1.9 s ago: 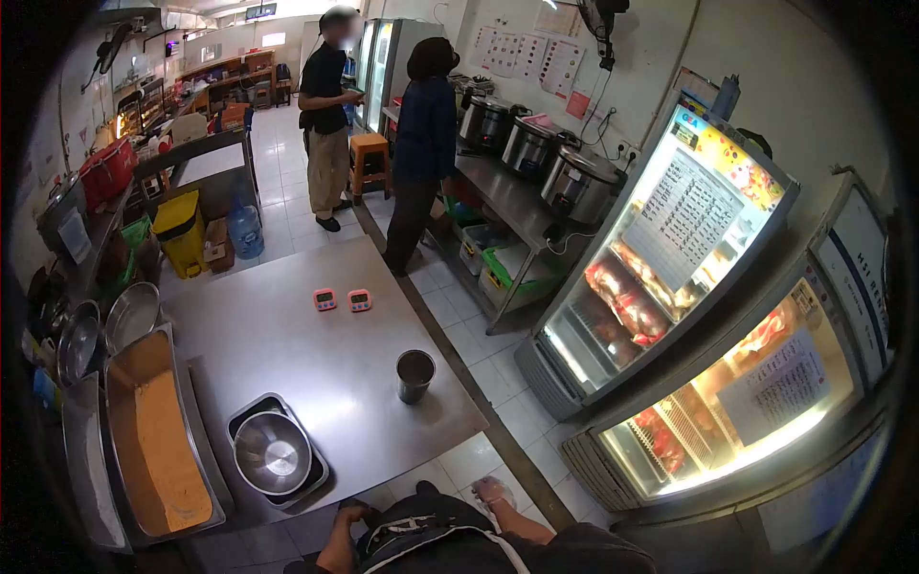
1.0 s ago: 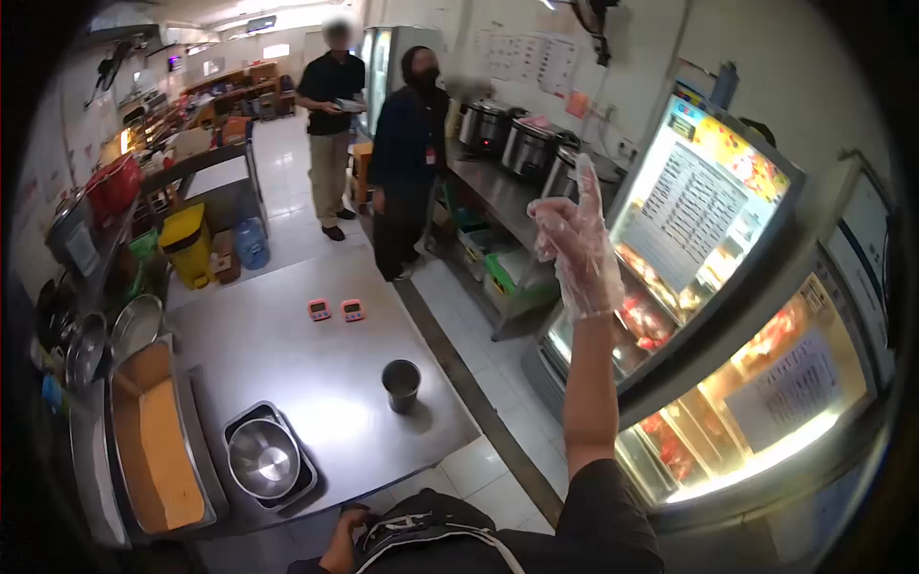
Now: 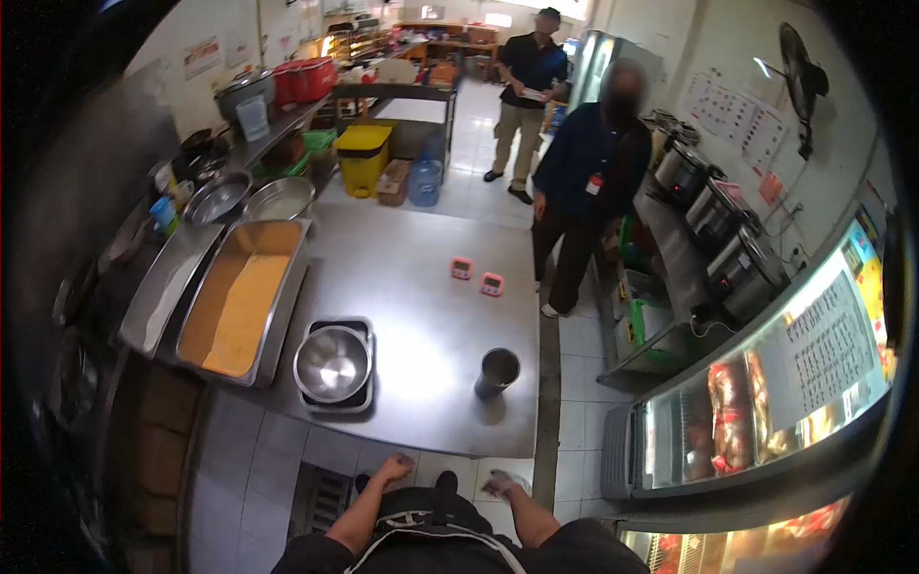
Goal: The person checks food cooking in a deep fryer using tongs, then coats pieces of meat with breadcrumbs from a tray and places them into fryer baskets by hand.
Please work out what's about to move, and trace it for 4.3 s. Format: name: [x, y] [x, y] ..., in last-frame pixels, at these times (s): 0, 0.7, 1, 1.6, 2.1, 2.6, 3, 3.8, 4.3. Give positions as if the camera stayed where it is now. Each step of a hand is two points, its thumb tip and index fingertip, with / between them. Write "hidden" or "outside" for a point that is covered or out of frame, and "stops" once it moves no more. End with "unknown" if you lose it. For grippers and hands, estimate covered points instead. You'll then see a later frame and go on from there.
left hand: [408, 468]/[407, 465] [287, 554]/[292, 563] [260, 561]/[268, 566] outside unknown
right hand: [480, 483]/[480, 478] [340, 490]/[335, 486] [280, 503]/[269, 504] [180, 510]/[184, 508] [151, 559]/[157, 557] unknown

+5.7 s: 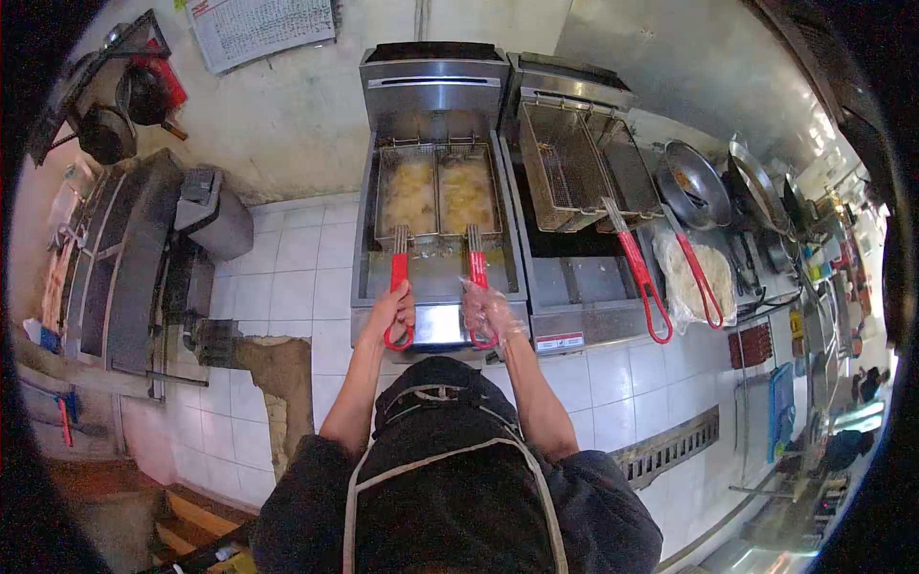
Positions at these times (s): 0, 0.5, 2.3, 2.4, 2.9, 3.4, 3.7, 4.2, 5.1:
left hand: [405, 281]/[409, 291] [405, 279]/[411, 289] [416, 361]/[415, 367] [421, 363]/[419, 369] [377, 387]/[377, 389] [394, 386]/[394, 389] [384, 386]/[383, 387] [391, 382]/[393, 384] [472, 412]/[469, 415]
right hand: [472, 285]/[475, 293] [473, 288]/[462, 287] [518, 405]/[519, 403] [517, 398]/[517, 398] [530, 309]/[525, 309] [482, 256]/[481, 246] [497, 263]/[494, 261] [535, 430]/[534, 431] [545, 492]/[553, 481]

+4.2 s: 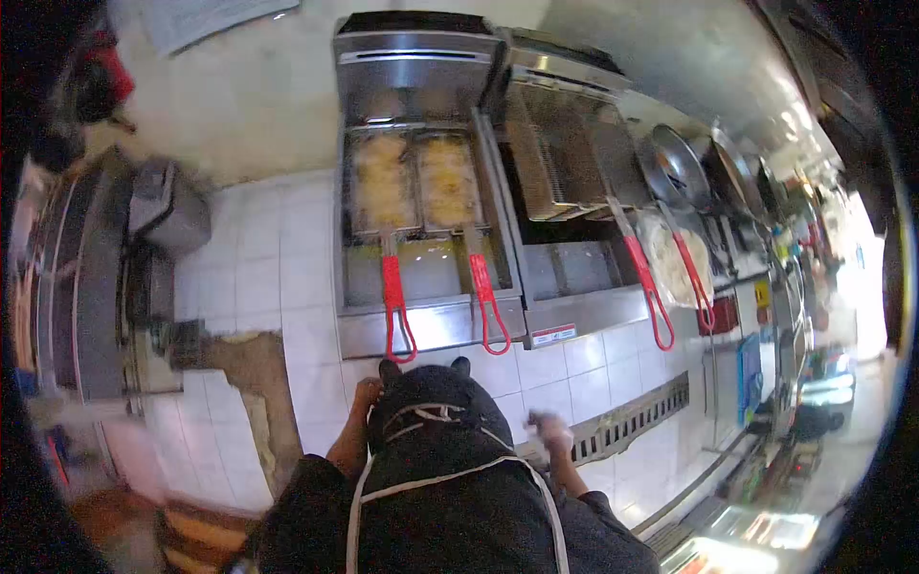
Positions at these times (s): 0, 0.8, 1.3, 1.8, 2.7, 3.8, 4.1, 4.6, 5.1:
clear plastic wrap: hidden [664, 297] [664, 297] [664, 297] [725, 279] [687, 309] [685, 313] [706, 310] [718, 307]
left hand: [380, 381]/[382, 382] [466, 405]/[463, 407] [561, 400]/[557, 403] [618, 375]/[615, 375] [648, 346]/[643, 347] [666, 244]/[662, 237] [660, 240]/[656, 237] [639, 250]/[636, 249] [632, 263]/[628, 260]
right hand: [534, 422]/[532, 422] [541, 472]/[547, 461] [586, 485]/[576, 486] [636, 464]/[632, 459] [709, 296]/[707, 289] [716, 306]/[706, 306] [695, 313]/[691, 309] [706, 308]/[703, 305] [708, 307]/[706, 307]

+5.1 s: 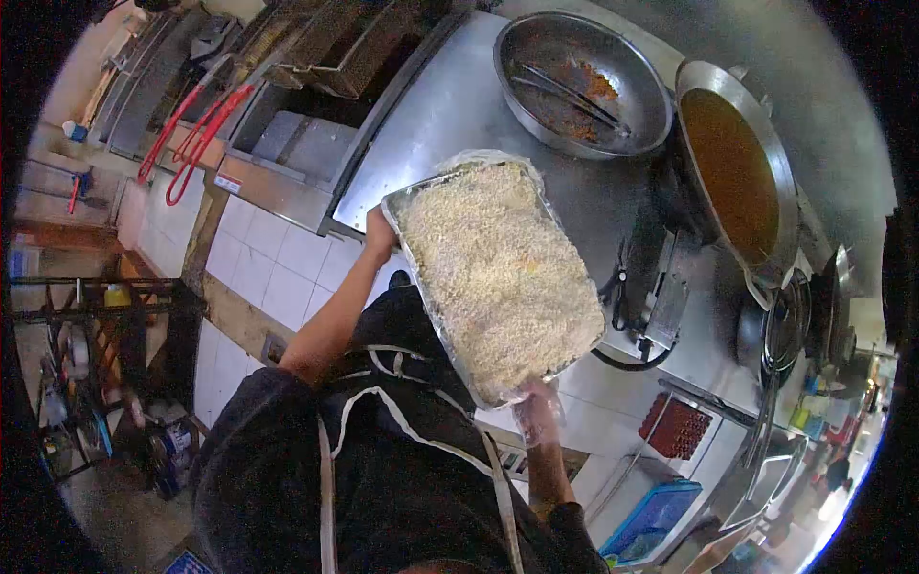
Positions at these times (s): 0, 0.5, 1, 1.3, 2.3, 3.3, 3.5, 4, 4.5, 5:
metal tray of breadcrumbs: [495, 280] [495, 278] [506, 276] [509, 276] [504, 250] [491, 238] [488, 240] [493, 243] [481, 221] [481, 221]
clear plastic wrap: [524, 397] [525, 402] [522, 399] [515, 402] [524, 372] [577, 349] [589, 363] [625, 399] [600, 372] [421, 348]
left hand: [401, 211]/[406, 206] [443, 233]/[460, 233] [427, 192]/[446, 193] [469, 214]/[493, 215] [450, 230]/[481, 226] [457, 241]/[488, 236] [459, 239]/[490, 233] [436, 290]/[471, 283] [496, 337]/[515, 338] [309, 379]/[330, 370]
right hand: [531, 385]/[527, 381] [567, 376]/[553, 372] [574, 380]/[560, 373] [570, 384]/[556, 376] [544, 368]/[553, 332] [591, 377]/[588, 362] [617, 388]/[616, 369] [668, 421]/[667, 397] [647, 387]/[635, 362] [374, 404]/[358, 364]

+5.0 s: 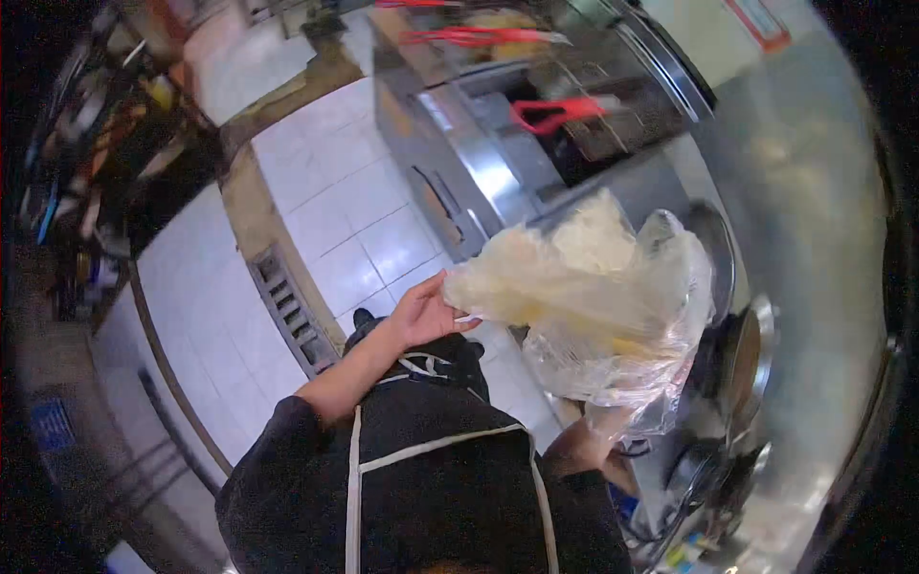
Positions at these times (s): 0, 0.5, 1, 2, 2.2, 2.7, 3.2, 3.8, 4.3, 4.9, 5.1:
clear plastic wrap: [596, 309] [279, 107] [279, 4] outside outside outside outside hidden hidden hidden hidden
left hand: [456, 271]/[486, 277] [275, 127]/[276, 115] [258, 22]/[262, 15] outside outside outside outside outside outside outside outside
right hand: [680, 309]/[656, 278] [310, 110]/[315, 103] outside/[296, 2] outside outside outside outside outside outside outside outside

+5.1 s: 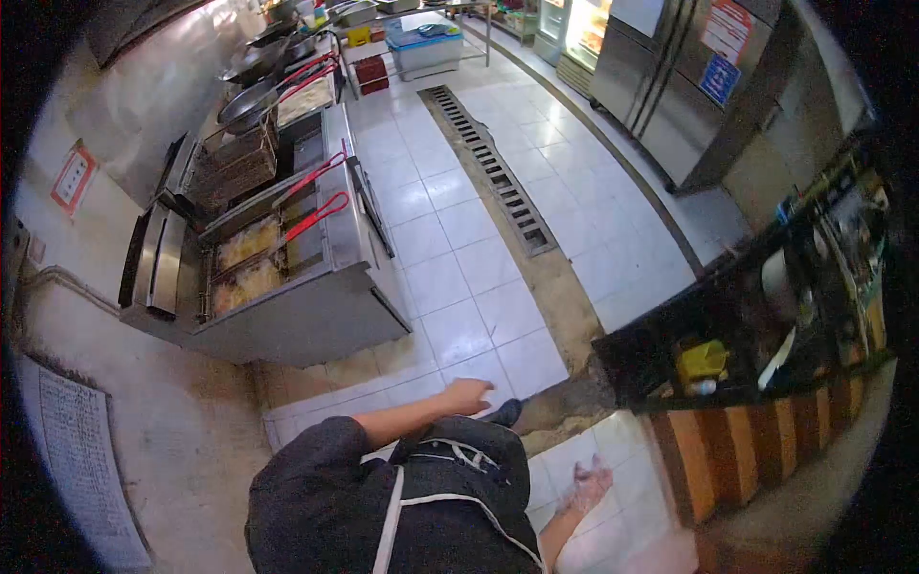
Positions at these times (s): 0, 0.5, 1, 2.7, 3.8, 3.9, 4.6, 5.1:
metal tongs: hidden hidden hidden [257, 104] [251, 106] [243, 120] [247, 80] [285, 36]
left hand: [489, 410]/[492, 394] [413, 399]/[409, 403] [445, 166]/[448, 174] [443, 119]/[437, 117] [382, 94]/[386, 101] [391, 86]/[395, 92] [437, 94]/[437, 97] [484, 121]/[483, 125]
right hand: [602, 465]/[604, 461] [570, 226]/[568, 233] [579, 245]/[580, 248] [415, 69]/[416, 71] [253, 103]/[247, 105] [254, 115]/[246, 118] [256, 78]/[252, 81] [284, 39]/[284, 42]

